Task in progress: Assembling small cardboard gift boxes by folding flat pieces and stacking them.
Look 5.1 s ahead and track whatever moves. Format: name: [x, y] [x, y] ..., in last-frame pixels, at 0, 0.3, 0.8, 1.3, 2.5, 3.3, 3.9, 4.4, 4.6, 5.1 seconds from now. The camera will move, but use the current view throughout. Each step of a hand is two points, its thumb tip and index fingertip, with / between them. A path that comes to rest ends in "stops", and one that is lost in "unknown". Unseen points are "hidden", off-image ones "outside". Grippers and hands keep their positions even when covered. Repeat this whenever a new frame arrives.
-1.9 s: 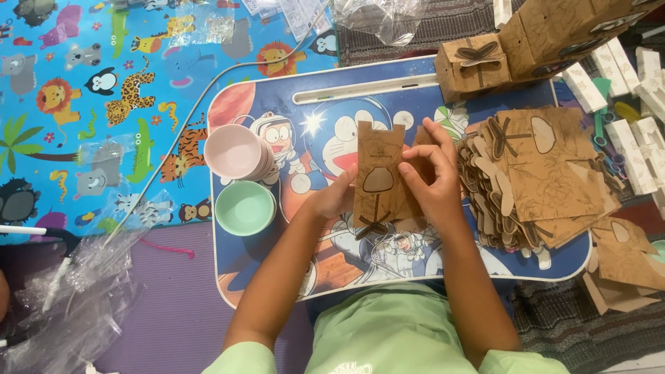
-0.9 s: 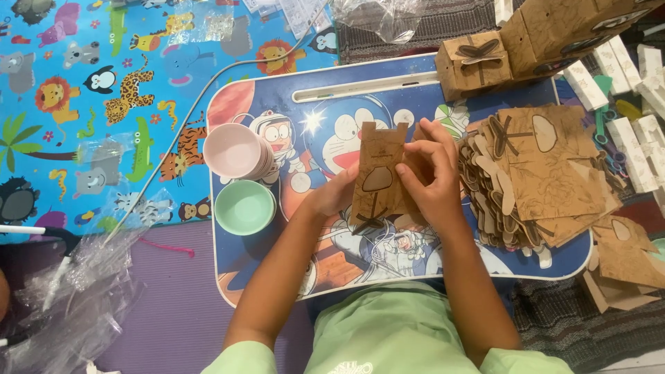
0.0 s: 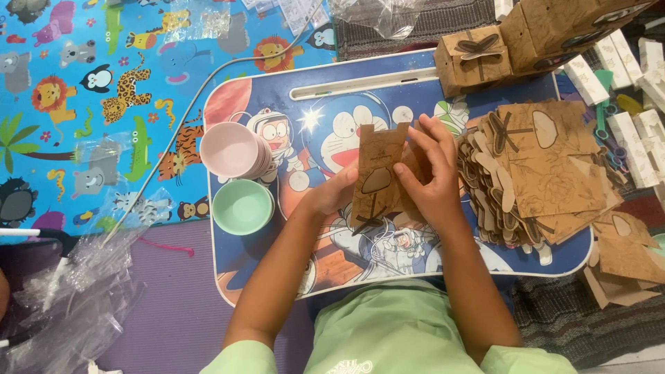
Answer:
brown cardboard gift box: [387, 177] [388, 177] [390, 183] [387, 177] [388, 175] [396, 170] [396, 169] [394, 168] [392, 166] [375, 153]
left hand: [363, 171]/[394, 140] [365, 172]/[396, 141] [368, 172]/[397, 143] [344, 170]/[380, 143] [367, 177]/[389, 140] [350, 174]/[377, 147] [362, 165]/[384, 129] [356, 165]/[380, 123] [356, 159]/[377, 120] [342, 144]/[359, 110]
right hand: [396, 165]/[408, 131] [397, 165]/[415, 137] [403, 161]/[416, 162] [401, 174]/[410, 168] [400, 167]/[415, 163] [405, 171]/[415, 164] [410, 178]/[422, 176] [407, 181]/[432, 153] [406, 182]/[432, 148] [399, 183]/[444, 121]

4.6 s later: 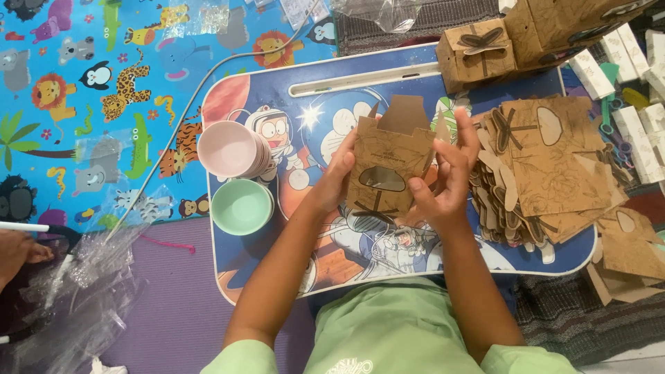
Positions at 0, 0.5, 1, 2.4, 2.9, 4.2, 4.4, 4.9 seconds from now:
brown cardboard gift box: [393, 162] [376, 149] [380, 148] [387, 137] [383, 141] [385, 120] [383, 119] [389, 119]
left hand: [356, 155]/[378, 116] [342, 140]/[360, 105] [342, 139]/[364, 107] [349, 117]/[379, 106] [346, 112]/[361, 99] [353, 116]/[359, 88] [353, 117]/[361, 88] [360, 119]/[367, 88]
right hand: [408, 178]/[434, 144] [400, 180]/[446, 117] [401, 178]/[442, 114] [389, 183]/[439, 127] [394, 170]/[444, 120] [405, 135]/[445, 86] [411, 133]/[443, 87] [417, 127]/[443, 86]

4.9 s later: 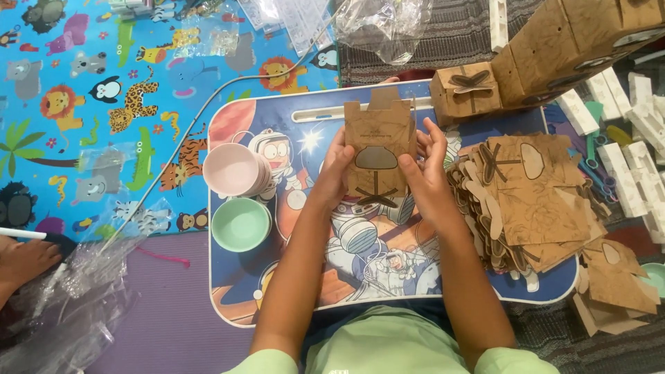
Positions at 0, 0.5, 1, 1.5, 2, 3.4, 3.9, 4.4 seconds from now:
brown cardboard gift box: [379, 149] [379, 147] [379, 146] [378, 146] [380, 144] [392, 130] [437, 106] [414, 131]
left hand: [351, 147]/[360, 118] [353, 145]/[357, 116] [355, 145]/[357, 116] [350, 144]/[358, 114] [351, 145]/[359, 115] [350, 149]/[358, 111] [341, 149]/[356, 112] [336, 147]/[352, 108]
right hand: [403, 158]/[428, 122] [404, 156]/[427, 121] [404, 156]/[426, 121] [403, 156]/[426, 119] [404, 157]/[428, 121] [403, 159]/[440, 115] [412, 153]/[481, 119] [392, 167]/[467, 116]

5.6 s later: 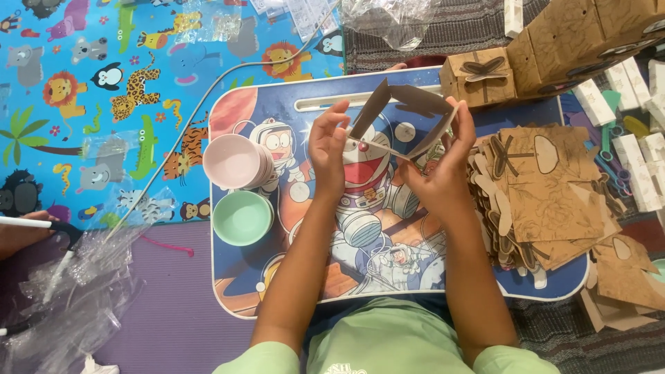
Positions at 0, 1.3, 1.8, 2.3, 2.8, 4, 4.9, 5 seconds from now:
brown cardboard gift box: [403, 123] [394, 120] [388, 120] [384, 119] [383, 118] [404, 108] [390, 106] [389, 106]
left hand: [339, 128]/[345, 117] [341, 127]/[358, 122] [347, 127]/[353, 119] [358, 128]/[350, 114] [366, 133]/[349, 112] [398, 162]/[375, 132] [389, 152]/[362, 129] [388, 151]/[362, 129]
right hand: [399, 163]/[466, 104] [395, 171]/[450, 109] [394, 173]/[435, 110] [391, 174]/[431, 113] [385, 174]/[428, 114] [389, 162]/[461, 109] [402, 162]/[450, 108] [404, 159]/[452, 107]

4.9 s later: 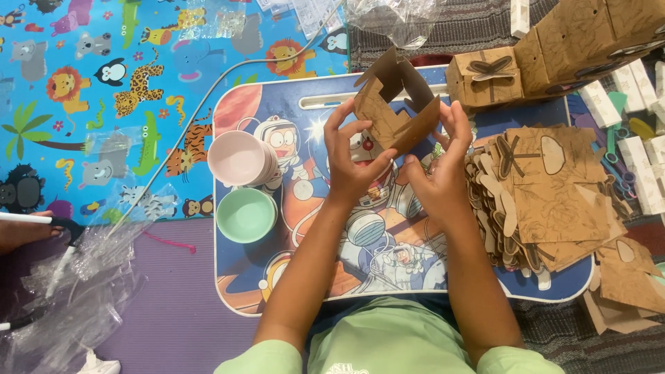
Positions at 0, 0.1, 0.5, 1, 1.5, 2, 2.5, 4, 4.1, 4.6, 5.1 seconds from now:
brown cardboard gift box: [397, 104] [396, 104] [402, 106] [406, 107] [414, 116] [423, 118] [427, 124] [430, 131] stops
left hand: [395, 150]/[368, 126] [394, 149]/[369, 127] [397, 151]/[376, 126] [400, 153]/[383, 125] [408, 160]/[394, 130] [411, 162]/[396, 132] [412, 165]/[400, 137] [414, 167]/[403, 142] stops
right hand: [408, 161]/[458, 106] [410, 158]/[461, 105] [417, 150]/[468, 104] [437, 141]/[463, 104] [437, 140]/[443, 112] [435, 136]/[453, 108] [434, 135]/[454, 130] [437, 133]/[452, 133] [438, 133]/[451, 131] [441, 129]/[448, 126] [434, 131]/[443, 122]

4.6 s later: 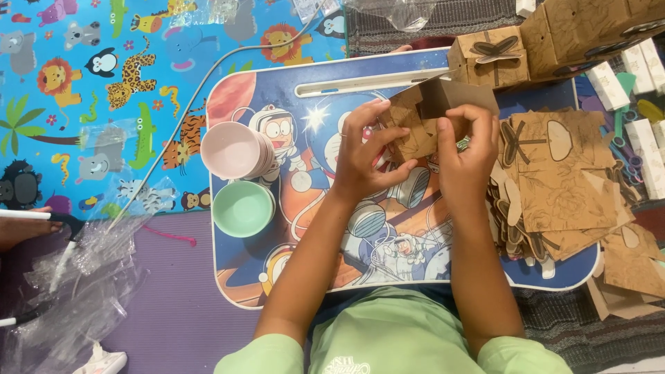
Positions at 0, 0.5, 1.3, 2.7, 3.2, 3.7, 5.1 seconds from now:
brown cardboard gift box: [433, 118] [434, 119] [432, 116] [394, 95] [390, 95] [388, 96] [395, 98]
left hand: [417, 158]/[407, 133] [418, 161]/[408, 135] [415, 157]/[402, 127] [402, 138]/[336, 88] [403, 138]/[356, 93] [394, 138]/[375, 98] [404, 141]/[395, 115]
right hand: [445, 117]/[452, 114] [438, 119]/[447, 109] [444, 121]/[435, 102] [408, 144]/[399, 124] [435, 128]/[431, 109] [434, 128]/[418, 124] [425, 135]/[438, 98]

